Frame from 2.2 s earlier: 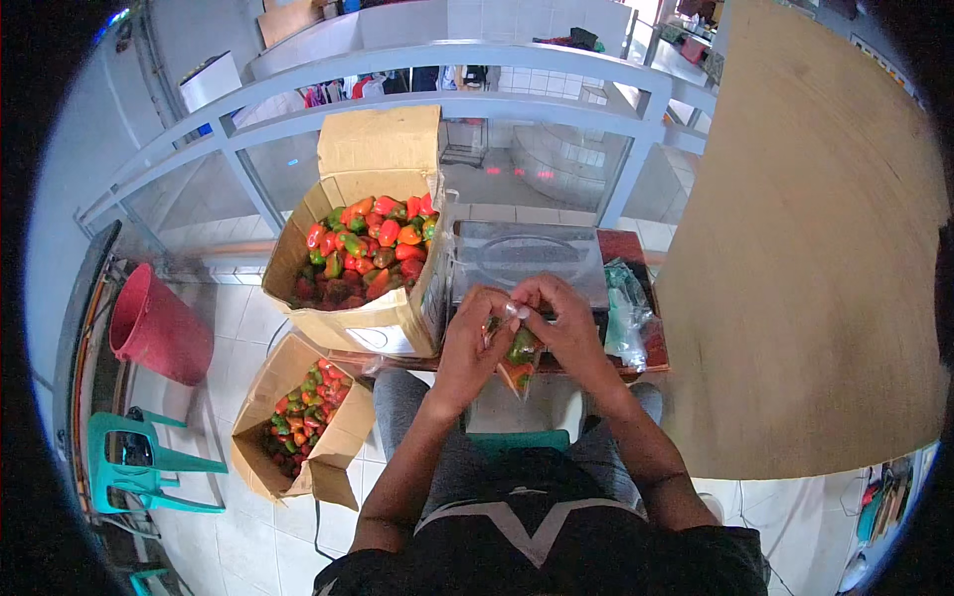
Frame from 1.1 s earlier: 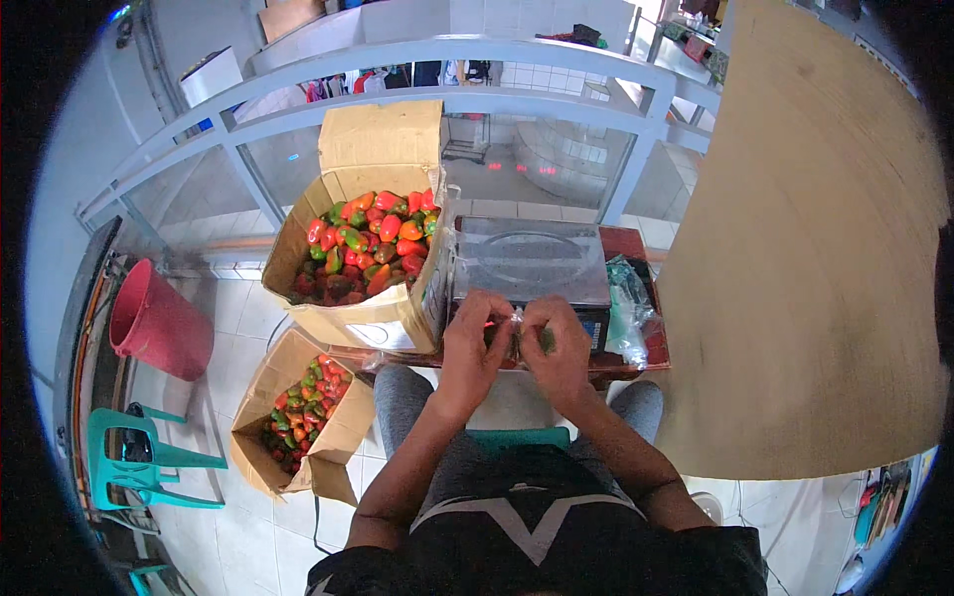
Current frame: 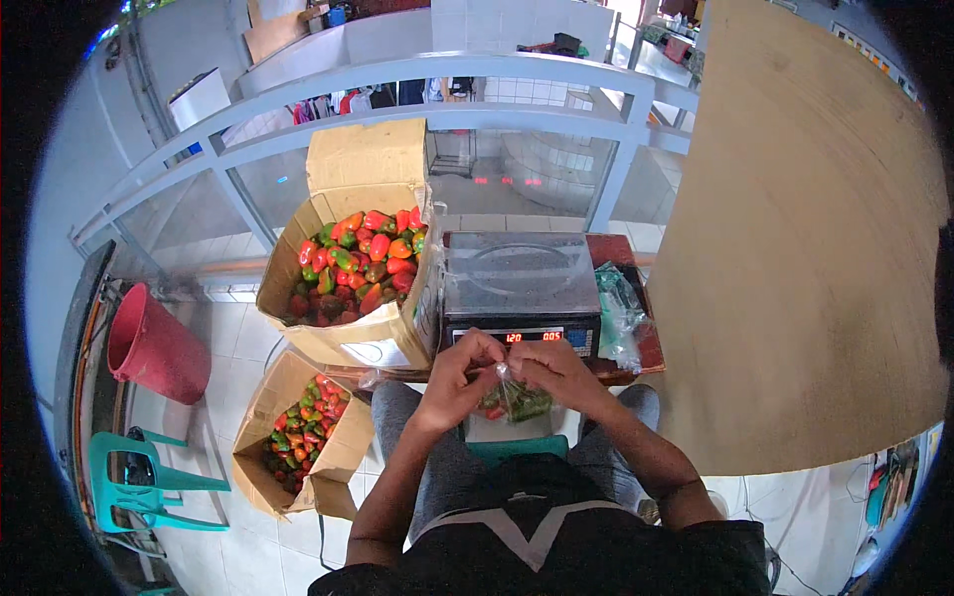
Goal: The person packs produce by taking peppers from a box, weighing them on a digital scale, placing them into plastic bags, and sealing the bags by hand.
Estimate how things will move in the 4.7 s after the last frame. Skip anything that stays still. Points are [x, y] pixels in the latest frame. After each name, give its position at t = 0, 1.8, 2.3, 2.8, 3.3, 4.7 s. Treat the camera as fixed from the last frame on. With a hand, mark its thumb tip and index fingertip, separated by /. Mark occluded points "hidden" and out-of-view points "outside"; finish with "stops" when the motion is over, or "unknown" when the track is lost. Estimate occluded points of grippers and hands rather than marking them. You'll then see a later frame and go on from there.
small clear bag filled with peppers: [514, 398] [545, 386] [555, 430] [568, 390] [645, 428] hidden
left hand: [497, 368]/[496, 356] [550, 388]/[541, 382] [571, 402]/[563, 395] [570, 382]/[567, 372] [620, 408]/[621, 396] [399, 273]/[388, 279]
right hand: [515, 369]/[515, 366] [555, 385]/[558, 384] [580, 381]/[580, 399] [595, 360]/[589, 359] [660, 422]/[635, 419] [689, 552]/[699, 538]

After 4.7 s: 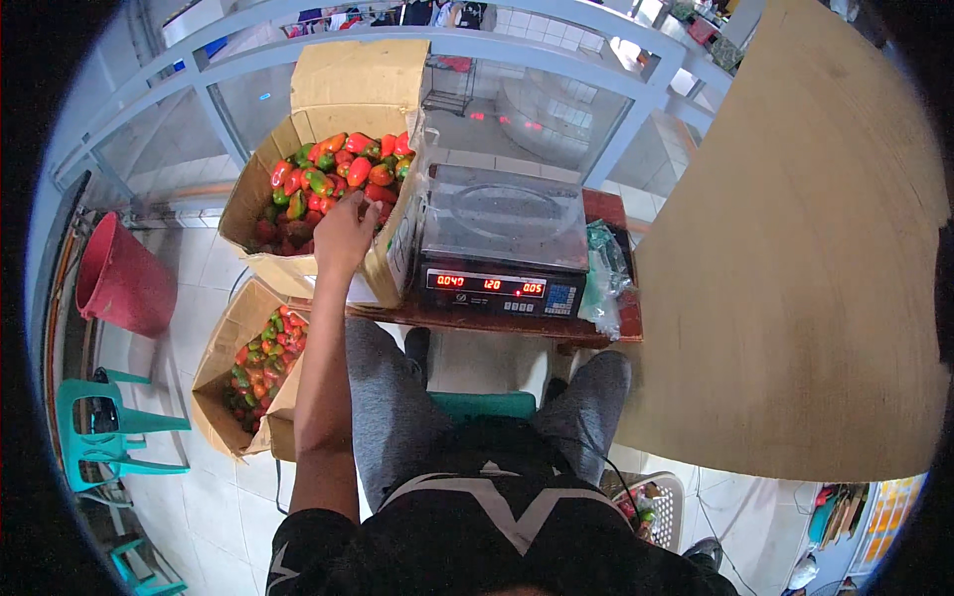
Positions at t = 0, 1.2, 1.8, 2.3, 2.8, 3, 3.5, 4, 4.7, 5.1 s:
right hand: [639, 529]/[649, 517] [621, 549]/[630, 549] [621, 534]/[628, 535] [616, 528]/[622, 529] [610, 524]/[614, 524] [607, 522]/[612, 522] [600, 512]/[604, 512] [651, 485]/[655, 487] [640, 449]/[629, 449] [612, 349]/[617, 351]

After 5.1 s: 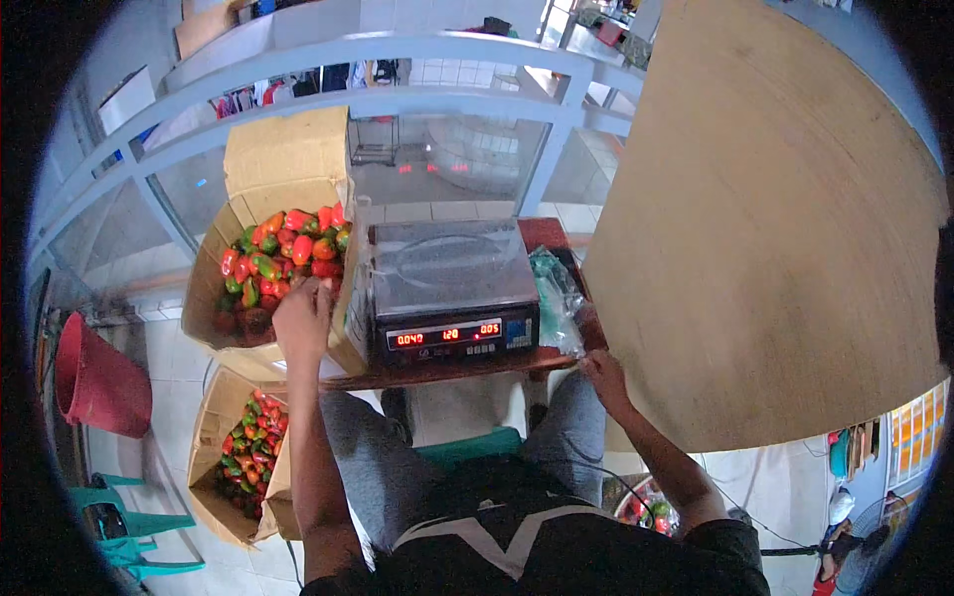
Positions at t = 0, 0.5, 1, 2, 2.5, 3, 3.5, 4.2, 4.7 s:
clear plastic bag: hidden hidden hidden hidden [579, 311] [585, 289] [605, 236] [516, 344] [457, 329]
right hand: [581, 365]/[586, 366] [528, 325]/[535, 337] [557, 323]/[567, 311] [566, 309]/[572, 304] [586, 285]/[591, 285] [594, 237]/[596, 245] [633, 180]/[627, 189] [509, 281]/[500, 287] [492, 291]/[487, 302]

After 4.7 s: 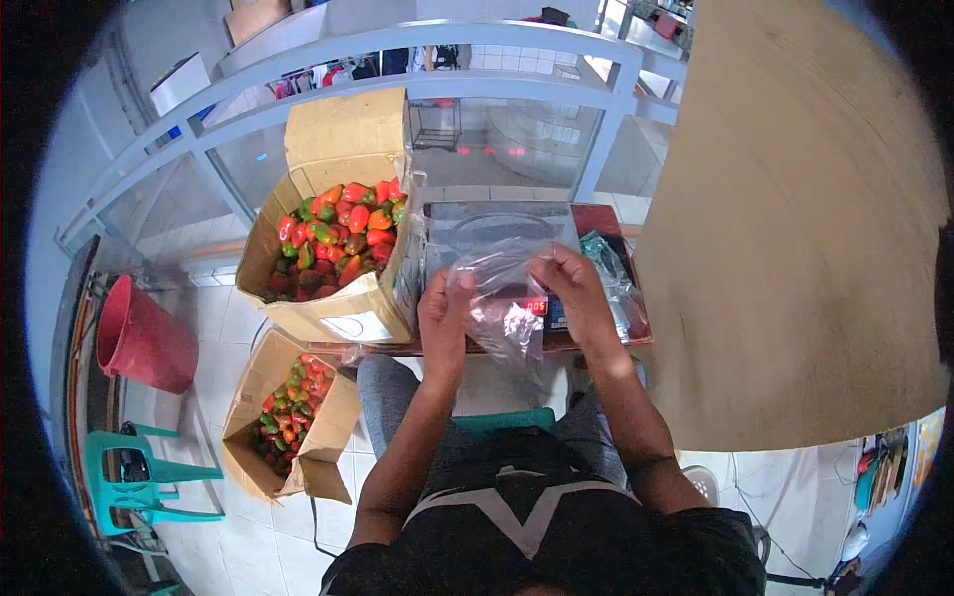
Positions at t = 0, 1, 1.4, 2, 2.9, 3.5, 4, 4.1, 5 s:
clear plastic bag: [499, 298] [491, 327] [499, 351] [441, 362] [495, 328] [510, 342] [499, 353] [500, 351] [479, 328]
clear plastic bag: hidden hidden hidden [521, 317] [536, 339] [543, 338] [533, 327] [531, 324] [516, 306]
left hand: [467, 278]/[474, 278] [471, 288]/[475, 283] [503, 308]/[496, 280] [355, 289]/[372, 288] [491, 299]/[486, 292] [499, 308]/[494, 309] [519, 314]/[507, 306] [520, 320]/[509, 313] [484, 327]/[485, 313]
right hand: [535, 263]/[531, 275] [519, 280]/[519, 296] [513, 290]/[513, 307] [558, 273]/[557, 289] [533, 297]/[539, 311] [537, 290]/[544, 309] [524, 305]/[537, 312] [528, 296]/[541, 305] [530, 308]/[527, 300]

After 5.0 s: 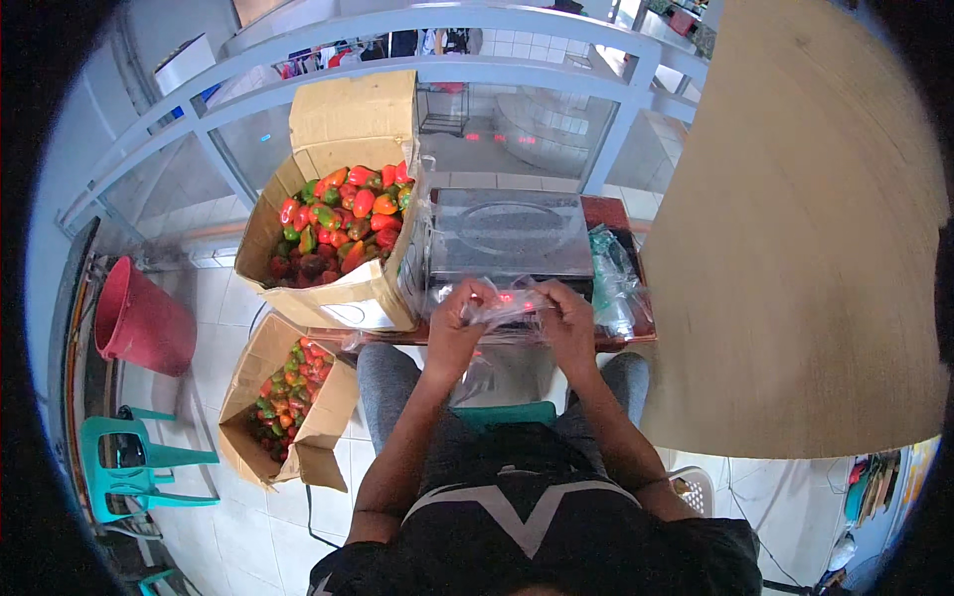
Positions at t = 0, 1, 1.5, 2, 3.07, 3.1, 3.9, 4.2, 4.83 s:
clear plastic bag: [484, 320] [471, 297] [493, 313] [506, 315] [477, 317] [477, 316] [496, 301] [494, 300] [483, 296]
clear plastic bag: [525, 301] [621, 241] [616, 264] stops
left hand: [489, 320]/[491, 306] [436, 286]/[432, 278] [453, 296]/[455, 278] [486, 331]/[484, 314] [430, 301]/[431, 288] [426, 302]/[427, 288] [460, 317]/[460, 303] [443, 309]/[442, 303] [450, 301]/[443, 293]
right hand: [537, 302]/[534, 294] [636, 258]/[641, 249] [568, 268]/[578, 237] [527, 301]/[527, 285] [517, 333]/[515, 306] [519, 332]/[517, 306] [534, 307]/[534, 281] [544, 287]/[547, 263] [533, 301]/[533, 277]

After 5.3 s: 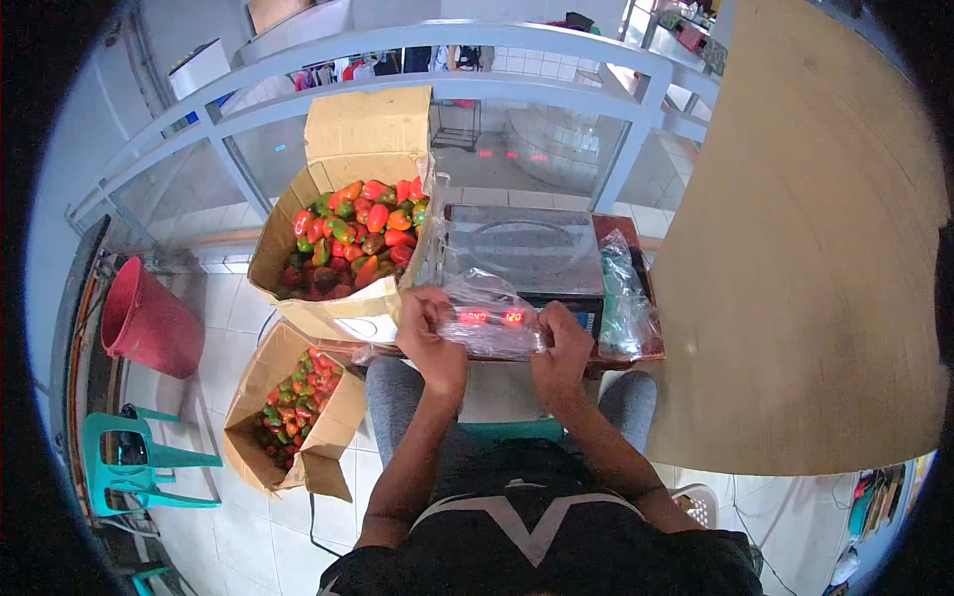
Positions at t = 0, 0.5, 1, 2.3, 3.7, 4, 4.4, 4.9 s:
clear plastic bag: [489, 316] [501, 307] [493, 313] [608, 360] [611, 371] [616, 374] [606, 366] [607, 369]
handful of small peppers: hidden hidden hidden hidden [319, 227] [327, 230] [311, 223] [531, 240]
left hand: [446, 310]/[442, 301] [446, 313]/[443, 311] [462, 295]/[456, 319] [366, 222]/[346, 208] [331, 235]/[322, 218] [336, 246]/[331, 235] [332, 233]/[326, 213] [539, 262]/[547, 235]
right hand: [540, 332]/[541, 319] [553, 310]/[557, 289] [541, 319]/[537, 290] [642, 363]/[641, 349] [639, 374]/[642, 358] stops

